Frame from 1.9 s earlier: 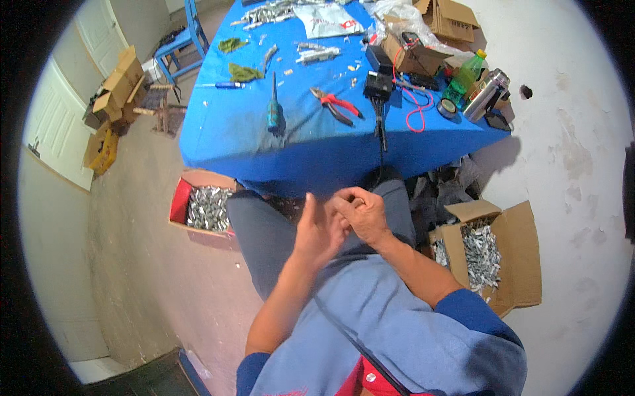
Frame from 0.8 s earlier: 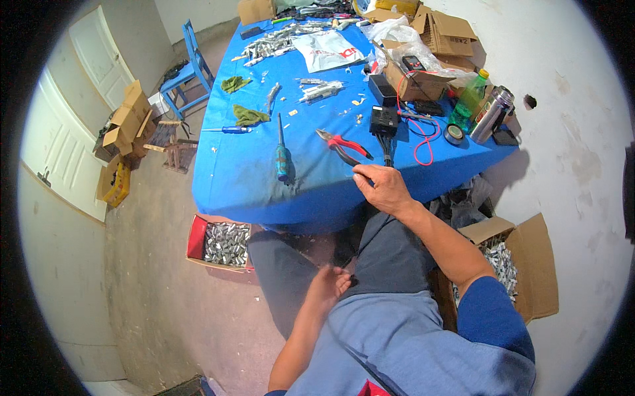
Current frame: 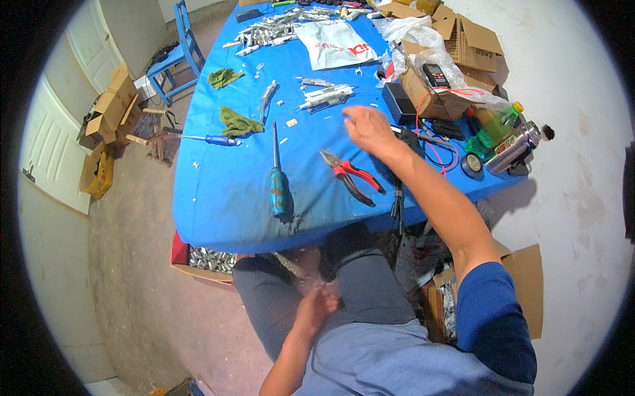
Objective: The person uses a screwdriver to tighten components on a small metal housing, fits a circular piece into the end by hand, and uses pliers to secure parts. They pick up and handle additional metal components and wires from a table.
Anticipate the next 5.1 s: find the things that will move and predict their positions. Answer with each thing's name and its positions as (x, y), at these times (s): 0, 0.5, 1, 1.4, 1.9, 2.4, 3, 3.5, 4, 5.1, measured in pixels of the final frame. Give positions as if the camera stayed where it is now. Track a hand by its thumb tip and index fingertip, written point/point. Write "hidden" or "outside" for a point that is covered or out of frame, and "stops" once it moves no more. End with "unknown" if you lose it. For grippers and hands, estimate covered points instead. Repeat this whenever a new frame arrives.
slim white and silver metal housing: (325, 101) (325, 101) (318, 109) (319, 115) (334, 100) (522, 272) (409, 295) (368, 322) (365, 316) (376, 317)
left hand: (316, 288)/(328, 292) (315, 284)/(324, 290) (311, 286)/(320, 292) (312, 285)/(324, 288) (312, 285)/(322, 291) (324, 283)/(329, 290) (318, 290)/(325, 296) (310, 293)/(331, 297) (309, 289)/(327, 298) (360, 314)/(347, 307)
right hand: (348, 121)/(346, 119) (341, 102)/(335, 94) (336, 116)/(333, 106) (336, 127)/(336, 117) (343, 124)/(348, 118) (506, 277)/(507, 281) (402, 297)/(392, 302) (366, 309)/(352, 311) (369, 303)/(357, 304) (377, 291)/(369, 296)

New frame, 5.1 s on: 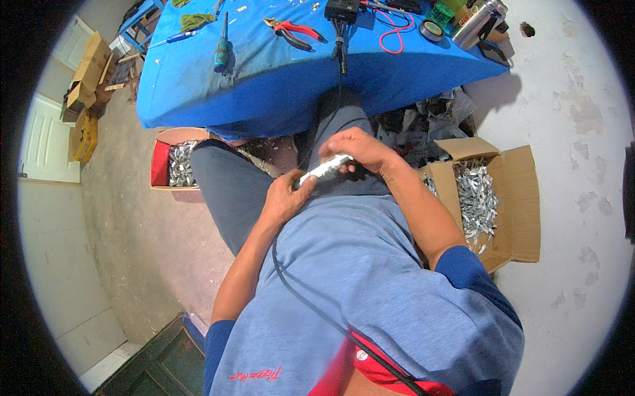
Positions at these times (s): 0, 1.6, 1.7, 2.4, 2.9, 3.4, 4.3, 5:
slim white and silver metal housing: (323, 169) (305, 167) (305, 168) (304, 168) (304, 167) (263, 161) (293, 166) (293, 158)
left hand: (314, 178)/(303, 178) (309, 176)/(302, 182) (309, 176)/(302, 183) (308, 175)/(305, 186) (305, 173)/(306, 185) (261, 152)/(276, 168) (304, 169)/(305, 176) (292, 164)/(299, 178)
right hand: (329, 147)/(323, 157) (315, 169)/(319, 153) (314, 170)/(319, 153) (313, 174)/(316, 154) (311, 173)/(318, 156) (298, 174)/(312, 168) (298, 163)/(299, 166) (326, 149)/(320, 144)

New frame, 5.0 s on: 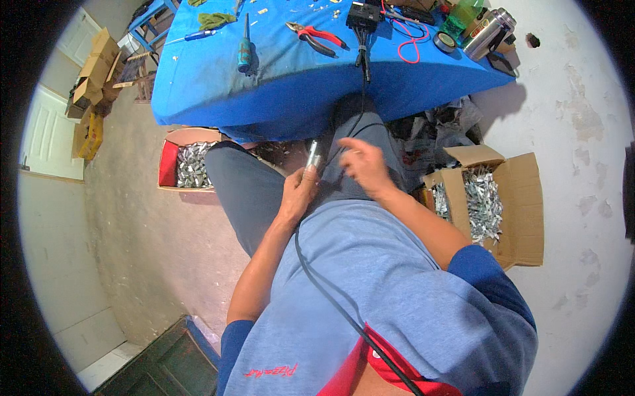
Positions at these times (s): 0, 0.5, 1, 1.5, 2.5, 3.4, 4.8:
left hand: (313, 167)/(318, 180) (314, 164)/(318, 180) (316, 170)/(322, 180) (323, 174)/(317, 179) (324, 170)/(322, 176) (326, 171)/(324, 176) (309, 165)/(326, 180)
right hand: (346, 153)/(339, 147) (422, 158)/(422, 152) (317, 160)/(313, 161) (320, 163)/(312, 156) (321, 161)/(315, 164) (318, 160)/(310, 161) (323, 166)/(319, 169)

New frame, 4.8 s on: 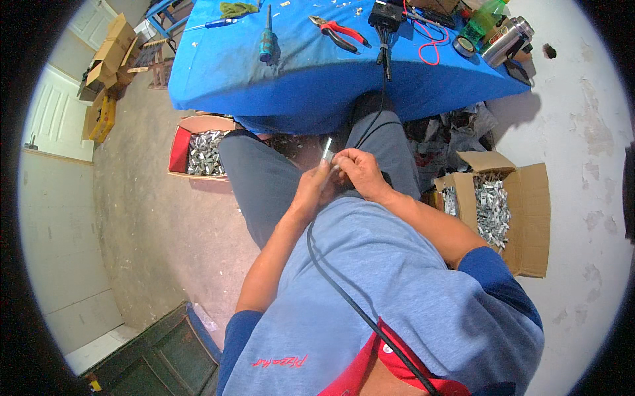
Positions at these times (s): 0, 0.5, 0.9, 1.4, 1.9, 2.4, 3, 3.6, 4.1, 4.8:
slim white and silver metal housing: (325, 158) (324, 162) (325, 157) (325, 157) (320, 155) (318, 151) (310, 151) (317, 155) (319, 153) (330, 148)
thin silver-white cover strip: hidden hidden (328, 167) (328, 168) (323, 168) (330, 158) (488, 184) hidden hidden hidden
left hand: (325, 158)/(340, 174) (314, 155)/(333, 177) (311, 156)/(332, 172) (320, 155)/(337, 174) (306, 156)/(324, 174) (310, 150)/(332, 167) (301, 154)/(319, 169) (307, 156)/(325, 174) (312, 156)/(329, 176) (330, 157)/(341, 175)
right hand: (339, 160)/(334, 163) (331, 161)/(331, 164) (333, 150)/(335, 152) (330, 147)/(337, 150) (330, 153)/(329, 157) (333, 145)/(335, 147) (489, 185)/(494, 180) (353, 151)/(350, 144) (325, 151)/(322, 153) (333, 151)/(332, 155)

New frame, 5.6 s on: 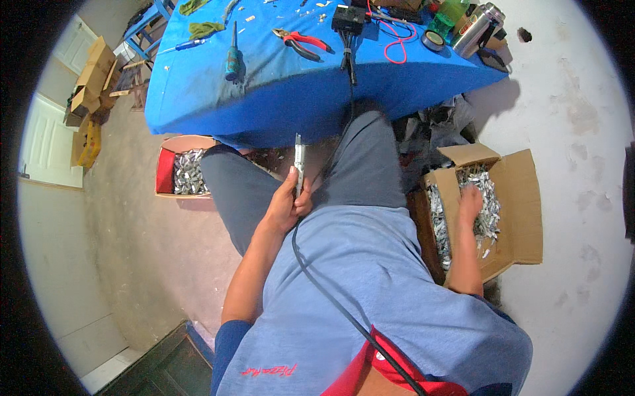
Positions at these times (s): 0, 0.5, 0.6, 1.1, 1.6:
slim white and silver metal housing: (299, 164) (312, 165) (314, 165) (309, 167) (288, 149)
left hand: (290, 168)/(306, 187) (308, 171)/(316, 193) (307, 171)/(316, 192) (294, 167)/(311, 186) (280, 160)/(297, 182)
right hand: (466, 186)/(468, 185) (308, 144)/(303, 148) (316, 142)/(307, 147) (321, 137)/(310, 142) (299, 125)/(282, 129)

